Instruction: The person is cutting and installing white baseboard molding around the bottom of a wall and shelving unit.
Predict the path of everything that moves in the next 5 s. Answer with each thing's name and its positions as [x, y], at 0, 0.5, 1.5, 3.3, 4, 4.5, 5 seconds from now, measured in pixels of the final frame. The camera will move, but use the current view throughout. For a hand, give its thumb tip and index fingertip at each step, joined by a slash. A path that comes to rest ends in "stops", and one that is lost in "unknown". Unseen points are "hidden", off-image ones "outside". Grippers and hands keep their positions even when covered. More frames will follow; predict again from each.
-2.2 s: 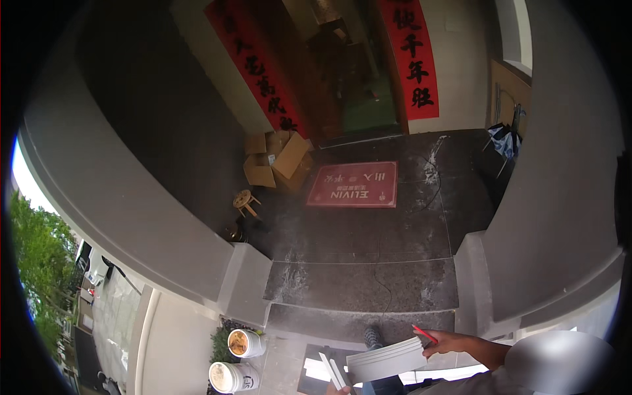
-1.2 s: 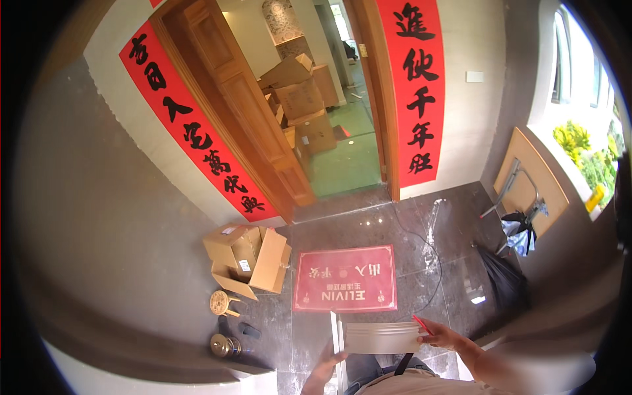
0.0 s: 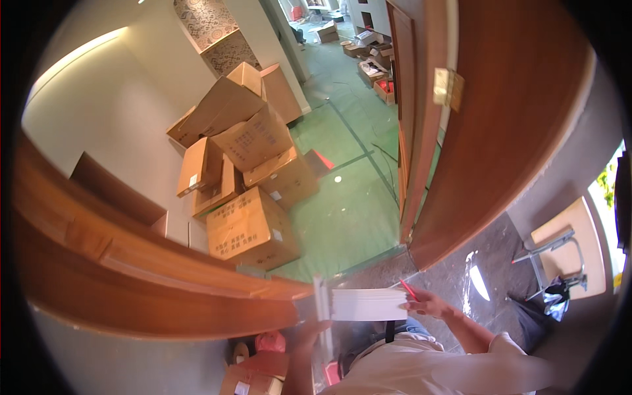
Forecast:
white baseboard piece, longer: [319, 331] [304, 206] [301, 80] [319, 26] [316, 21] [321, 15] [319, 15]
white mitered baseboard piece: [326, 331] [308, 209] [303, 80] [320, 26] [317, 21] [322, 15] [320, 15]
white mitered baseboard piece: [369, 305] [339, 196] [326, 80] [331, 31] [329, 27] [335, 23] [329, 16]
red pencil: [409, 290] [370, 187] [345, 74] [341, 28] [338, 24] [342, 19] [336, 15]
left hand: [326, 322]/[325, 307] [306, 205]/[310, 202] [303, 78]/[308, 82] [320, 23]/[323, 28] [317, 18]/[319, 22] [322, 13]/[325, 16] [320, 13]/[322, 17]
right hand: [406, 305]/[400, 285] [365, 197]/[365, 186] [342, 77]/[343, 76] [337, 28]/[341, 30] [336, 24]/[338, 26] [338, 20]/[342, 21] [334, 14]/[336, 16]

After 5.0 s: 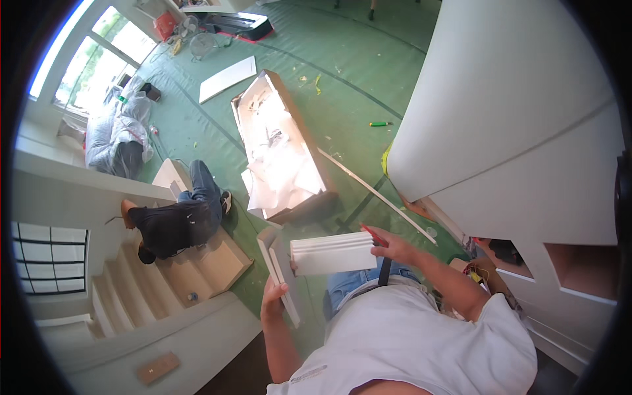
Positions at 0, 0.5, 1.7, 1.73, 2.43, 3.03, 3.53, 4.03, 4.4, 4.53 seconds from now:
white baseboard piece, longer: [276, 278] [268, 197] [289, 33] [294, 31] [374, 14] [397, 76] [402, 101] [408, 106] stops
white mitered baseboard piece: [286, 277] [274, 190] [298, 32] [301, 31] [375, 15] hidden hidden hidden hidden hidden
white mitered baseboard piece: [333, 254] [319, 174] [333, 37] [336, 35] [375, 32] [384, 95] [393, 114] stops
red pencil: [374, 235] [349, 144] [356, 43] [359, 40] [383, 48] [384, 112] [393, 127] [385, 126] [381, 123] [379, 123]
left hand: [286, 287]/[293, 266] [273, 199]/[283, 190] [291, 30]/[294, 39] [294, 27]/[297, 36] [373, 13]/[379, 23] [393, 70]/[398, 85] [397, 95]/[405, 109] [403, 101]/[414, 111] stops
right hand: [371, 252]/[364, 228] [349, 159]/[341, 145] [349, 45]/[349, 50] [351, 42]/[351, 46] [374, 40]/[377, 48] [381, 103]/[381, 110] [390, 120]/[390, 127] [381, 123]/[380, 128] stops

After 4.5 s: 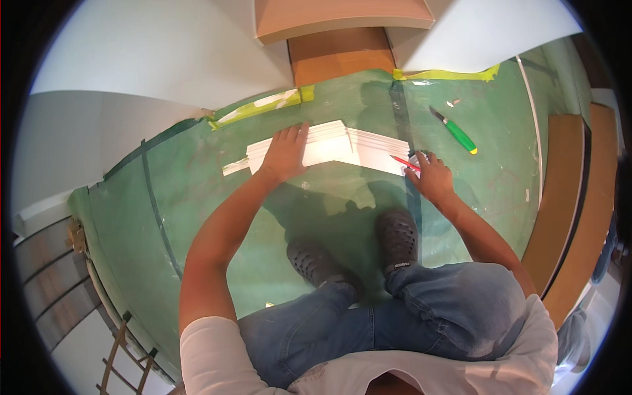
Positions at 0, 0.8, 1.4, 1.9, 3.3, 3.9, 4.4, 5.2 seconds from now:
white baseboard piece, longer: [299, 148] [340, 175] [344, 177] [344, 174] [260, 98] stops
red pencil: [405, 163] [435, 176] [435, 176] [435, 176] hidden hidden hidden hidden
left hand: [305, 162]/[306, 124] [342, 180]/[360, 154] [302, 174]/[299, 163] [296, 175]/[293, 178] [243, 122]/[237, 121] [224, 113]/[209, 112] [216, 116]/[210, 112] [226, 112]/[216, 103]
right hand: [409, 172]/[419, 154] [384, 179]/[386, 173] [386, 172]/[388, 171] [389, 169]/[391, 168] [307, 88]/[307, 80] [307, 92]/[310, 84] stops

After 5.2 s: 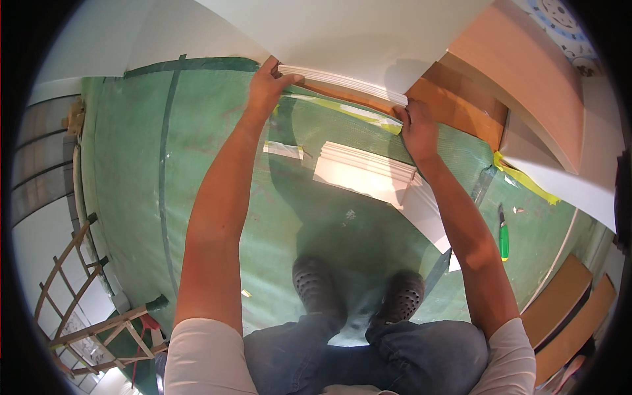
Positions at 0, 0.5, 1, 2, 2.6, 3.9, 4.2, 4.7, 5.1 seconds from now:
left hand: [301, 77]/[292, 60] [276, 66]/[279, 60] [280, 63]/[273, 65] [290, 73]/[274, 63] [300, 76]/[290, 53] [302, 76]/[292, 61] [297, 74]/[287, 59] [300, 74]/[287, 62] [301, 73]/[287, 65]
right hand: [399, 110]/[405, 106] [405, 111]/[408, 105] [408, 113]/[409, 103] [406, 114]/[407, 105] [408, 115]/[408, 104] [402, 113]/[406, 106] [397, 112]/[400, 104] [406, 122]/[410, 111] [366, 190]/[372, 152]

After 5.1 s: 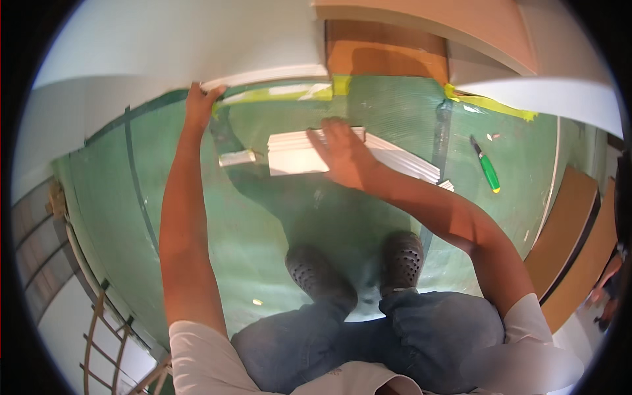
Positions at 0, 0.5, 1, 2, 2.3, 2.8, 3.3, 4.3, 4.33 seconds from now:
white baseboard piece, longer: [265, 76] [252, 78] [254, 79] [245, 79] [245, 80] [245, 80] [244, 79] [236, 74] [238, 74]
white mitered baseboard piece: [314, 151] [379, 103] [387, 99] [321, 38] [316, 42] [316, 42] [321, 39] stops
left hand: [224, 86]/[211, 84] [214, 88]/[200, 84] [214, 89]/[201, 87] [205, 92]/[194, 89] [206, 92]/[195, 84] [207, 93]/[196, 84] [208, 90]/[196, 85] [200, 90]/[183, 94] [202, 88]/[185, 92]
right hand: [323, 169]/[314, 131] [376, 120]/[362, 96] [356, 136]/[358, 101] [321, 75]/[326, 51] [319, 86]/[317, 57] [324, 81]/[312, 57] [309, 83]/[310, 58] [403, 155]/[408, 136] [405, 162]/[412, 143]

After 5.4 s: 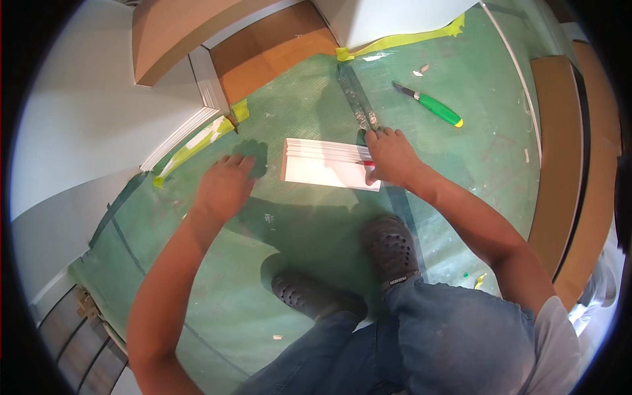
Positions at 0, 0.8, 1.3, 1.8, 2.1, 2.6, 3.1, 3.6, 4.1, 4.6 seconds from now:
white mitered baseboard piece: [332, 165] [330, 151] [324, 137] [328, 24] [330, 23] [326, 16] [327, 18] [329, 23] [330, 26] [326, 20]
left hand: [251, 179]/[248, 161] [234, 125]/[223, 120] [239, 125]/[227, 125] [220, 107]/[220, 129] stops
right hand: [373, 179]/[373, 148] [369, 167]/[374, 156] [375, 142]/[378, 136] [339, 49]/[351, 52] [336, 52]/[347, 61] [327, 43]/[339, 58] [335, 48]/[344, 58] [332, 46]/[344, 53] [346, 68]/[359, 70] [332, 55]/[347, 63]

